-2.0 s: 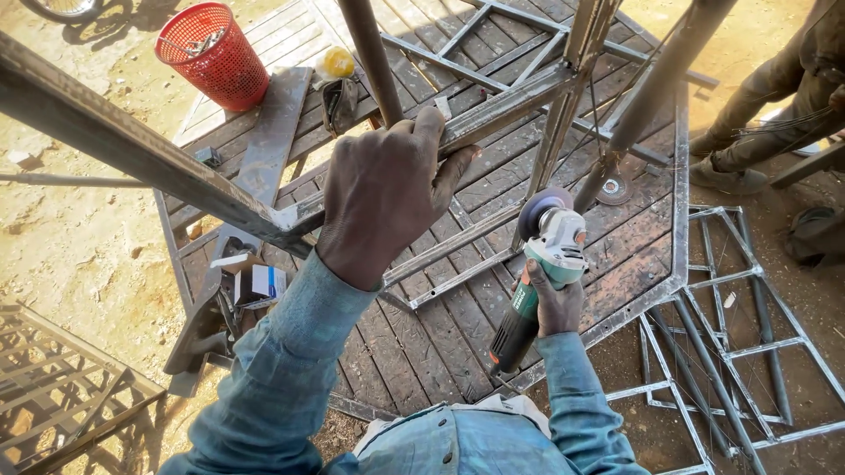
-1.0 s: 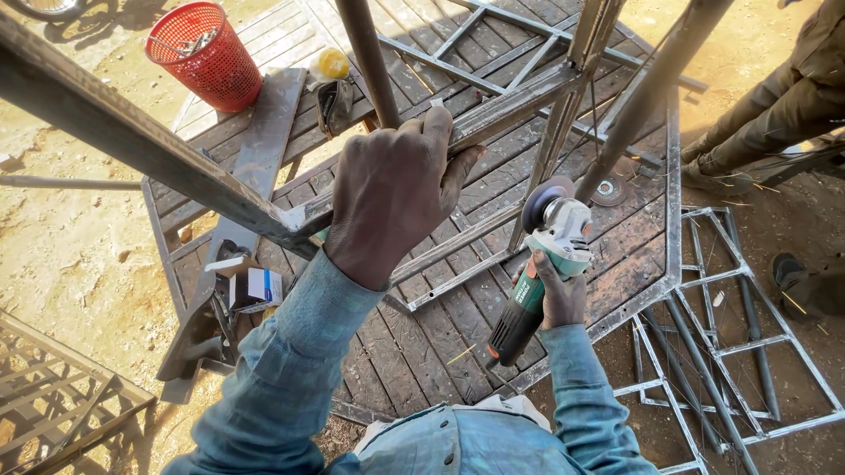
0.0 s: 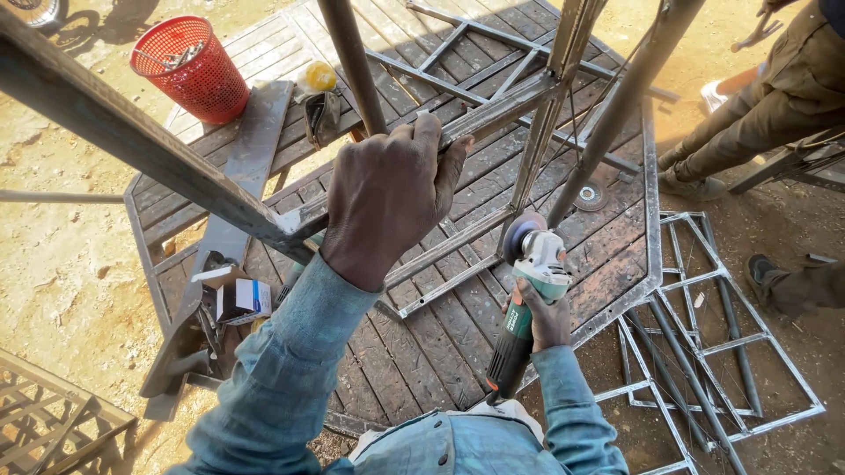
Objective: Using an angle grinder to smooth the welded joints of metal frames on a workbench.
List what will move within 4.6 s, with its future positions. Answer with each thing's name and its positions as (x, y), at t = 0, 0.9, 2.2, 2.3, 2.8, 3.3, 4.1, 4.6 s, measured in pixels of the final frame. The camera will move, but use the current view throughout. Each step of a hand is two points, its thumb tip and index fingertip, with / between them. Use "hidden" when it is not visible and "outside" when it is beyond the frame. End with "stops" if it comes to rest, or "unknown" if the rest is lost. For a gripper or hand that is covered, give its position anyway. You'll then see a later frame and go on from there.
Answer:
teal and silver angle grinder: (531, 293) (551, 313) (514, 306) (519, 305) (543, 305) (562, 306) (467, 317) (446, 316)
welded metal frame: (486, 119) (436, 148) (427, 145) (428, 145) (426, 142) (428, 144) (430, 149) (433, 153)
left hand: (466, 138)/(430, 156) (330, 189)/(196, 250) (291, 175)/(283, 172) (293, 178)/(284, 173) (294, 174)/(287, 168) (295, 180)/(291, 175) (296, 185)/(294, 184) (297, 191)/(290, 188)
right hand: (520, 282)/(522, 278) (544, 299)/(544, 292) (502, 295)/(506, 290) (506, 295)/(509, 290) (534, 296)/(542, 285) (559, 295)/(560, 289) (446, 333)/(468, 322) (425, 332)/(456, 314)

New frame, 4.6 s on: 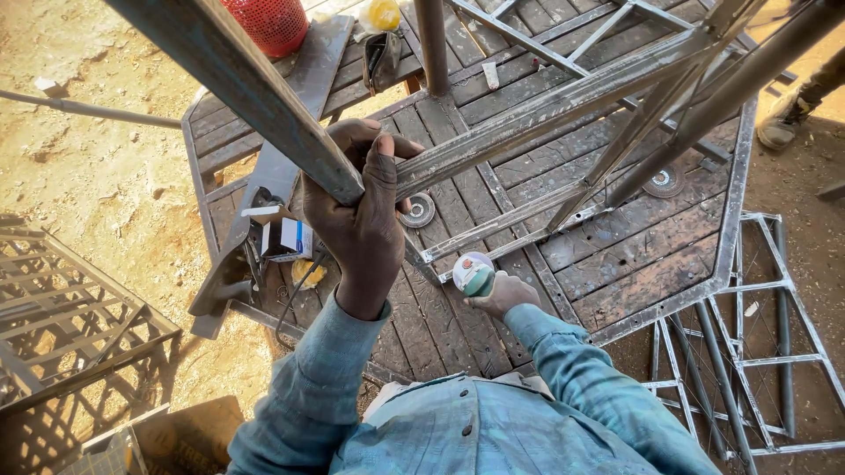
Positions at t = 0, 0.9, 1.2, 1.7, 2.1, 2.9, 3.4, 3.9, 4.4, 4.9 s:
teal and silver angle grinder: (486, 288) (495, 284) (491, 292) (499, 293) (488, 305) (550, 324) (573, 366) (583, 375) (568, 381) (560, 381)
welded metal frame: (541, 113) (538, 113) (535, 113) (531, 109) (525, 97) (500, 73) (558, 193) (554, 200) stops
left hand: (383, 140)/(375, 136) (381, 138)/(373, 137) (380, 138)/(376, 137) (381, 135)/(375, 133) (375, 119)/(366, 111) (364, 113)/(395, 174) (366, 45)/(399, 100) (369, 12)/(396, 87) outside/(388, 55) outside/(382, 40)
right hand: (463, 300)/(496, 287) (472, 299)/(507, 286) (467, 303)/(506, 292) (478, 308)/(515, 294) (470, 321)/(504, 305) (523, 334)/(553, 328) (545, 369)/(567, 362) (556, 377)/(578, 365) (542, 385)/(559, 371) (537, 390)/(557, 359)

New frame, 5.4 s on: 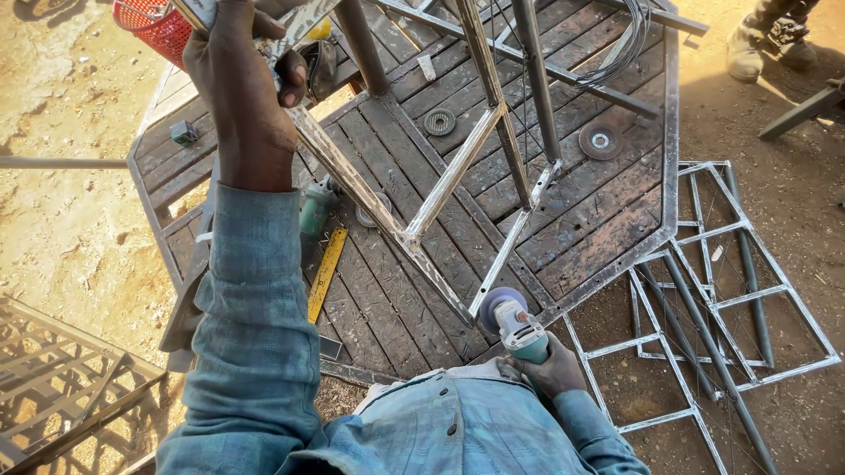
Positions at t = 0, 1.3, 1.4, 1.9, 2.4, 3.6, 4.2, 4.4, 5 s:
teal and silver angle grinder: (531, 348) (540, 330) (536, 322) (515, 282) (500, 269) (502, 267) (534, 311) (547, 313) (547, 309)
welded metal frame: (459, 165) (372, 68) (366, 89) (383, 141) (397, 147) (409, 163) (414, 164) (418, 167) (362, 193)
left hand: outside/(259, 43) (219, 163)/(264, 217) (203, 197)/(248, 242) (211, 272)/(258, 310) (228, 287)/(272, 323) (250, 308)/(297, 343) (279, 284)/(305, 262) (281, 284)/(302, 259) (177, 236)/(180, 235)
right hand: (506, 362)/(527, 331) (514, 339)/(536, 328) (510, 331)/(534, 322) (492, 286)/(512, 292) (479, 266)/(500, 280) (481, 267)/(505, 284) (511, 314)/(524, 318) (525, 319)/(539, 328) (524, 314)/(549, 320)

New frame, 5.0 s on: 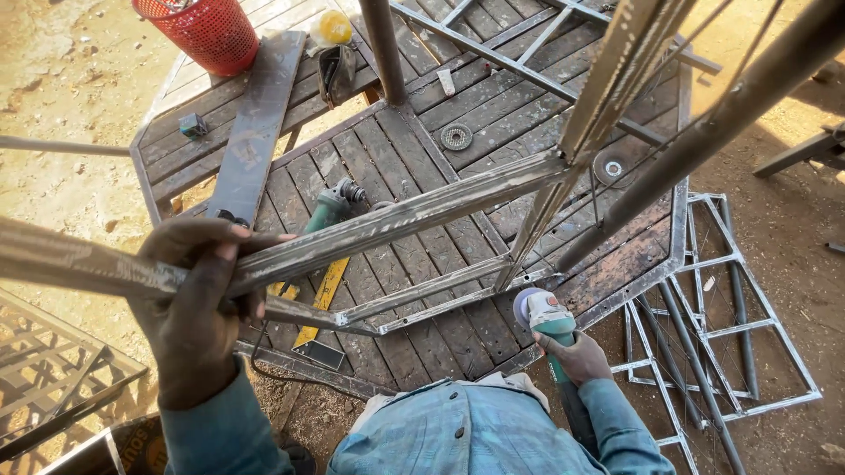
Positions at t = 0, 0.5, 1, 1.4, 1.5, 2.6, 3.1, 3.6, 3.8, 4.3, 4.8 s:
teal and silver angle grinder: (557, 332) (549, 303) (576, 317) (630, 353) (639, 370) outside outside outside outside outside outside
welded metal frame: (416, 214) (406, 193) (415, 196) (502, 191) (564, 219) outside outside (646, 455) (610, 443) (644, 462) outside
left hand: (226, 246)/(231, 245) (225, 228)/(231, 229) (231, 237)/(236, 247) (317, 282)/(313, 302) (373, 329)/(364, 355) outside outside outside outside outside outside
right hand: (535, 336)/(557, 343) (524, 310)/(554, 311) (551, 324)/(576, 330) (609, 358)/(624, 371) (620, 373)/(634, 386) outside outside outside outside outside outside

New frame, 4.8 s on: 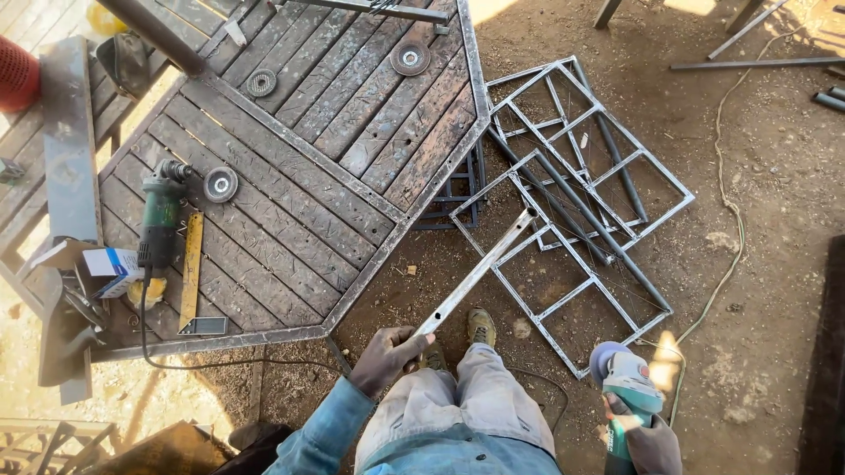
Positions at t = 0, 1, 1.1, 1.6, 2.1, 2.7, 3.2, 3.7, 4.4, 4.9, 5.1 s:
teal and silver angle grinder: (629, 398) (607, 412) (604, 410) (599, 419) (598, 430) (594, 441) (592, 438) (584, 428) (577, 425) (570, 405) (548, 384)
welded metal frame: (473, 278) (434, 297) (430, 301) (405, 319) (375, 322) (361, 309) (358, 309) stops
left hand: (430, 336)/(429, 350) (385, 336)/(377, 321) (390, 336)/(387, 317) (399, 345)/(385, 321) (369, 317)/(362, 310) (344, 293)/(336, 277) (342, 291)/(335, 277) (342, 292)/(335, 275) (355, 285)/(336, 269) (352, 282)/(339, 269) (346, 288)/(336, 280)
right hand: (611, 403)/(620, 406) (587, 403)/(598, 413) (588, 410)/(589, 406) (579, 414)/(590, 427) (578, 423)/(592, 442) (574, 433)/(586, 449) (573, 431)/(585, 442) (560, 427)/(573, 426) (554, 426)/(569, 426) (544, 412)/(565, 404) (520, 396)/(547, 382)

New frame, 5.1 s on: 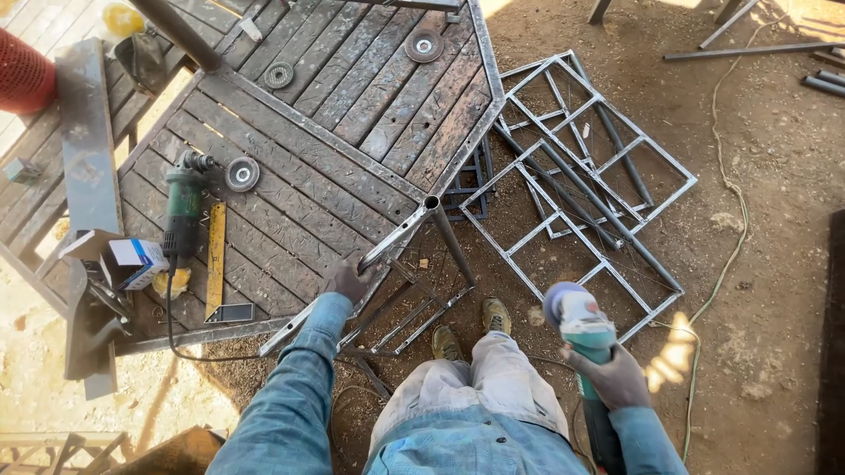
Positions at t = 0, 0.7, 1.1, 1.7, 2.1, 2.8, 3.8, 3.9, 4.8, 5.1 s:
teal and silver angle grinder: (589, 343) (471, 289) (461, 279) (421, 295) (399, 308) (384, 297) (398, 289) (401, 288) (383, 300) (424, 270)
welded metal frame: (385, 290) (367, 274) (367, 270) (366, 263) (361, 277) (345, 282) (353, 276) (352, 276) (348, 283) (354, 276)
left hand: (377, 267)/(365, 261) (337, 311)/(329, 308) (338, 307)/(327, 309) (347, 297)/(335, 295) (285, 289)/(291, 299) (273, 290)/(283, 301) stops
right hand: (564, 355)/(586, 344) (445, 310)/(468, 288) (439, 291)/(455, 278) (397, 311)/(428, 296) (371, 324)/(409, 308) (361, 312)/(385, 305) (374, 294)/(399, 290) (378, 294)/(403, 289) (361, 310)/(389, 303) (395, 274)/(425, 274)

